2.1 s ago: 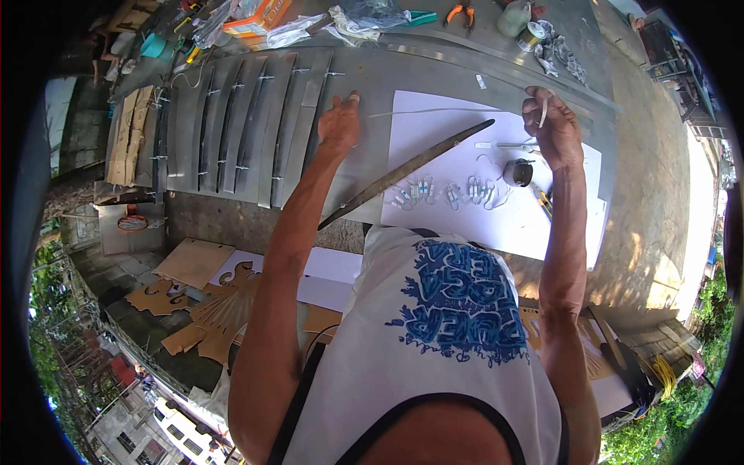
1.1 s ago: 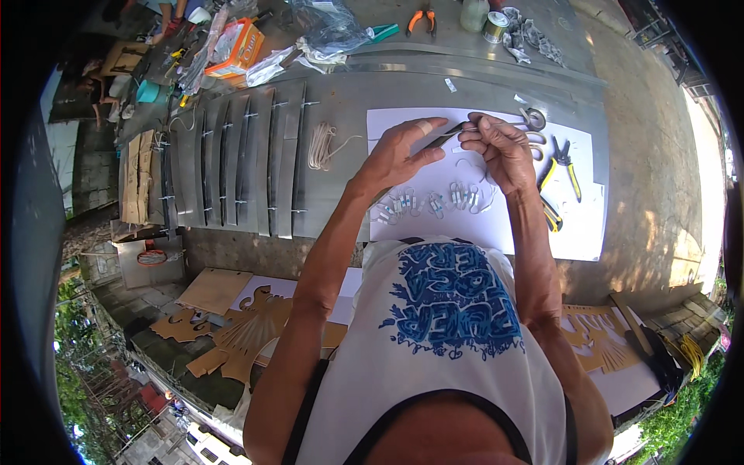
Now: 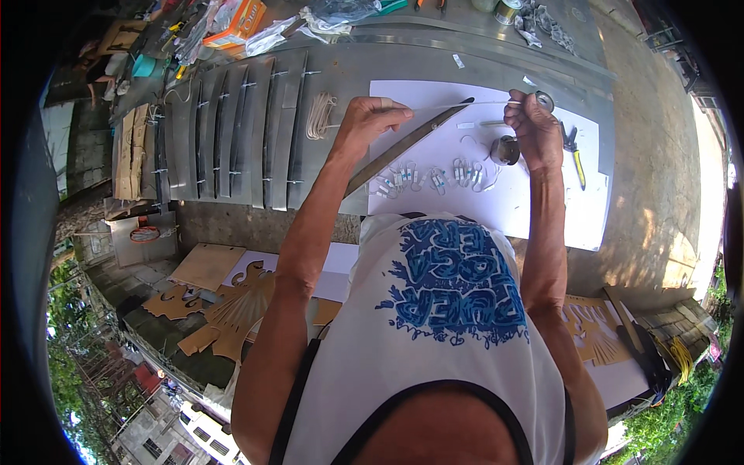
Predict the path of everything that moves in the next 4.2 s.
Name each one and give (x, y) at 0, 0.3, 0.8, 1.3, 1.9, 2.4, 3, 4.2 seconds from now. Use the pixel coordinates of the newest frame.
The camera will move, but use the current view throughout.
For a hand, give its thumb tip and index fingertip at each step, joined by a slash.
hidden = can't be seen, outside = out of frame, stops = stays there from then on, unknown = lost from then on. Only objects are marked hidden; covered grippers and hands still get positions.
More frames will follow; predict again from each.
short white wire: (459, 105) (462, 105) (456, 96) (460, 100) (402, 98) (364, 104) (365, 85) (412, 105)
scissors with cream handles: (500, 123) (500, 123) (500, 123) (500, 123) (500, 123) (523, 132) (472, 140) (425, 134)
left hand: (408, 116)/(410, 113) (398, 114)/(400, 111) (401, 106)/(399, 103) (408, 110)/(409, 109) (379, 102)/(378, 100) (346, 110)/(344, 108) (353, 98)/(352, 97) (409, 111)/(406, 114)
right hand: (532, 97)/(513, 94) (538, 96)/(525, 91) (538, 89)/(522, 83) (541, 79)/(518, 80) (570, 144)/(569, 135) (544, 149)/(541, 137) (475, 187)/(469, 169) (428, 161)/(435, 162)

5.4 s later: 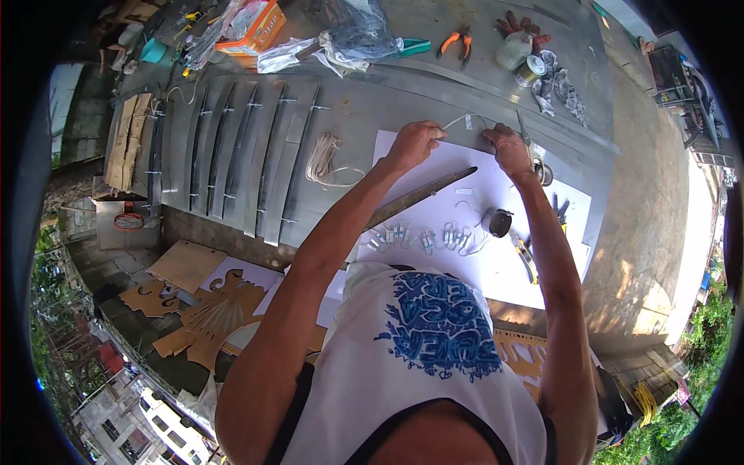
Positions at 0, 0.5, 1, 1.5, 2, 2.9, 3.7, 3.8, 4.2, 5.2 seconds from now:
short white wire: (458, 119) (415, 131) (423, 148) (429, 160) (437, 162) (415, 183) (432, 187) (432, 187) (428, 193) (404, 183)
left hand: (437, 142)/(446, 133) (423, 120)/(420, 113) (427, 157)/(417, 146) (429, 171)/(422, 163) (438, 172)/(432, 163) (424, 195)/(416, 189) (427, 189)/(427, 185) (427, 188)/(427, 184) (420, 182)/(418, 178) (392, 161)/(401, 154)
right hand: (498, 144)/(486, 134) (467, 129)/(464, 118) (433, 150)/(427, 145) (439, 161)/(438, 161) (445, 163)/(445, 160) (424, 188)/(420, 185) (439, 187)/(435, 186) (439, 189)/(436, 187) (439, 190)/(434, 188) (478, 160)/(468, 157)

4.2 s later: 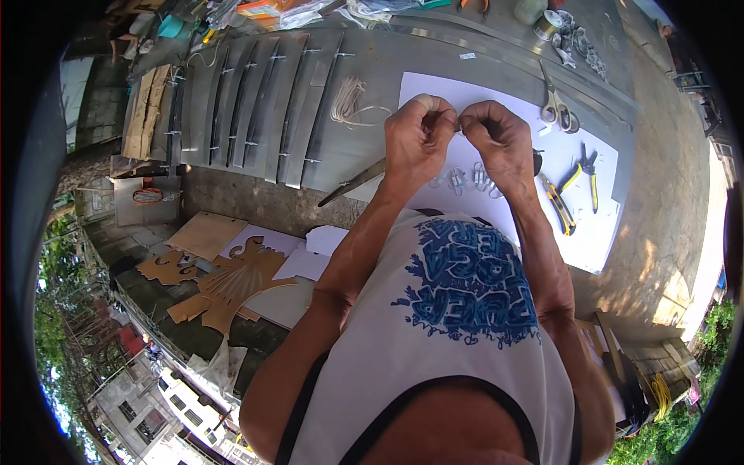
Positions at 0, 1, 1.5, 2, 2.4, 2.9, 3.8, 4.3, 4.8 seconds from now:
short white wire: (458, 126) (431, 118) (456, 121) (454, 110) (464, 107) (462, 101) (459, 101) (459, 106) (457, 113)
left hand: (450, 114)/(448, 110) (418, 94)/(427, 89) (443, 121)/(432, 130) (453, 109)/(454, 98) (460, 111)/(460, 105) (460, 110)/(456, 105) (455, 112)/(453, 96) (456, 117)/(456, 101) (457, 121)/(451, 111)
right hand: (470, 122)/(465, 122) (510, 96)/(497, 98) (475, 105)/(469, 108) (455, 116)/(455, 123) (475, 108)/(472, 100) (471, 105)/(469, 104) (468, 107)/(463, 102) (471, 116)/(468, 107) (472, 124)/(467, 114)

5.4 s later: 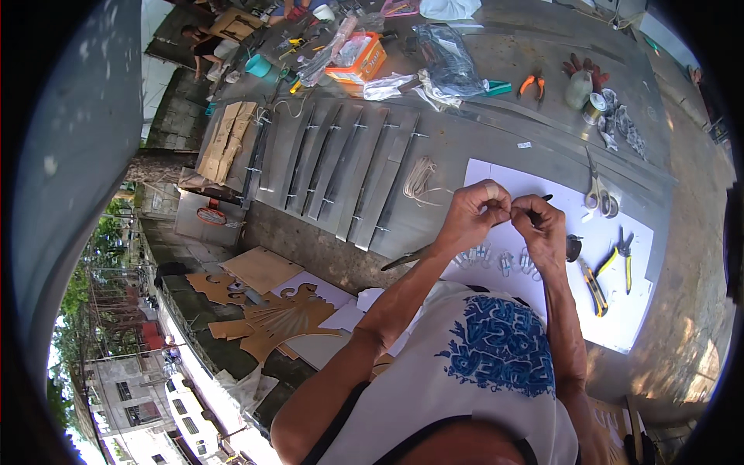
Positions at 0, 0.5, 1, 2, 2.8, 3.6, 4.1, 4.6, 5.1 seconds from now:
short white wire: (510, 209) (513, 199) (496, 187) (518, 207) (517, 218) (527, 215) (534, 221) (536, 232) (532, 221)
left hand: (506, 215)/(506, 209) (508, 195)/(505, 189) (477, 172)/(473, 170) (513, 217)/(516, 197) (510, 219)/(512, 220) (523, 216)/(523, 217) (531, 224)/(530, 228) (535, 238)/(532, 239) (531, 229)/(528, 232)
right hand: (517, 213)/(513, 214) (521, 197)/(518, 199) (515, 205)/(512, 204) (536, 212)/(531, 209) (635, 296)/(633, 279) (613, 263)/(631, 258) (537, 227)/(537, 217) (553, 229)/(545, 233) (553, 232)/(540, 236)

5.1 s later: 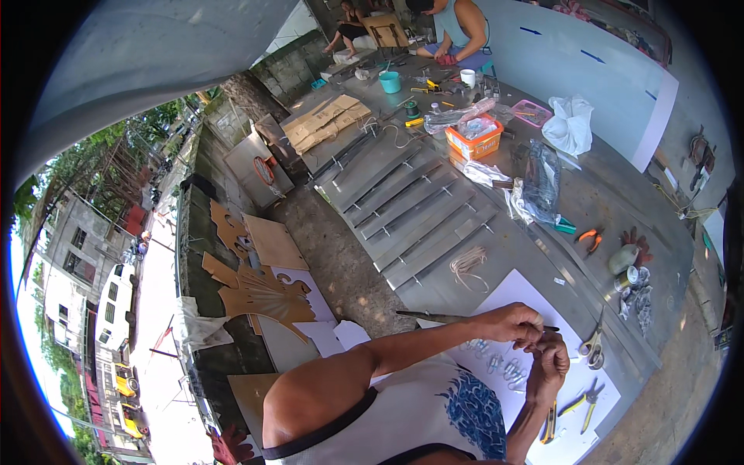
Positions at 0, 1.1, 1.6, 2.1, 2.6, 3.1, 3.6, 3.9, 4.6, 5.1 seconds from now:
short white wire: (542, 335) (534, 341) (529, 320) (519, 323) (543, 325) (577, 328) (573, 325) (571, 325) hidden hidden
yellow-handled wire stripper: (591, 396) (591, 396) (591, 396) (591, 396) (591, 401) (583, 356) (578, 346) stops
left hand: (537, 341)/(533, 343) (537, 351)/(537, 349) (531, 330)/(530, 330) (522, 322)/(522, 319) (542, 329)/(543, 325) (573, 330)/(575, 326) (570, 326)/(572, 320) stops
right hand: (553, 349)/(542, 348) (584, 372)/(583, 374) (564, 415)/(575, 414) (563, 411)/(583, 416) (577, 412)/(580, 412) (558, 387)/(549, 372) (554, 372)/(545, 359) (551, 369)/(544, 361) (548, 363)/(543, 368) (544, 363)/(547, 365)

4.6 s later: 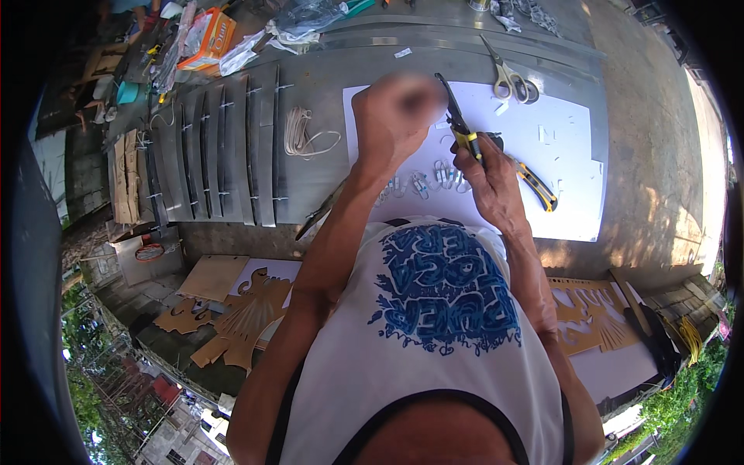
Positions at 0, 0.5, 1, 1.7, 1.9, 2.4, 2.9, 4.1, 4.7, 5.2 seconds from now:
short white wire: hidden hidden (431, 118) (462, 107) (462, 110) (421, 127) (412, 126) (408, 127) (422, 133) (412, 124)
yellow-handled wire stripper: (458, 122) (461, 117) (535, 94) (501, 70) (498, 79) (467, 119) (458, 123) (451, 130) (466, 121) (498, 100)
left hand: (435, 91)/(434, 85) (439, 88)/(438, 85) (448, 76)/(438, 51) (461, 121)/(457, 87) (459, 118)/(459, 111) (440, 97)/(439, 92) (430, 98)/(429, 92) (423, 104)/(422, 98) (438, 91)/(445, 92) (402, 69)/(415, 65)
right hand: (464, 152)/(466, 158) (461, 152)/(468, 150) (524, 115)/(505, 117) (471, 106)/(472, 104) (478, 110)/(471, 108) (465, 153)/(455, 148) (458, 158)/(449, 156) (452, 155)/(465, 160) (465, 148)/(472, 156) (498, 120)/(474, 124)

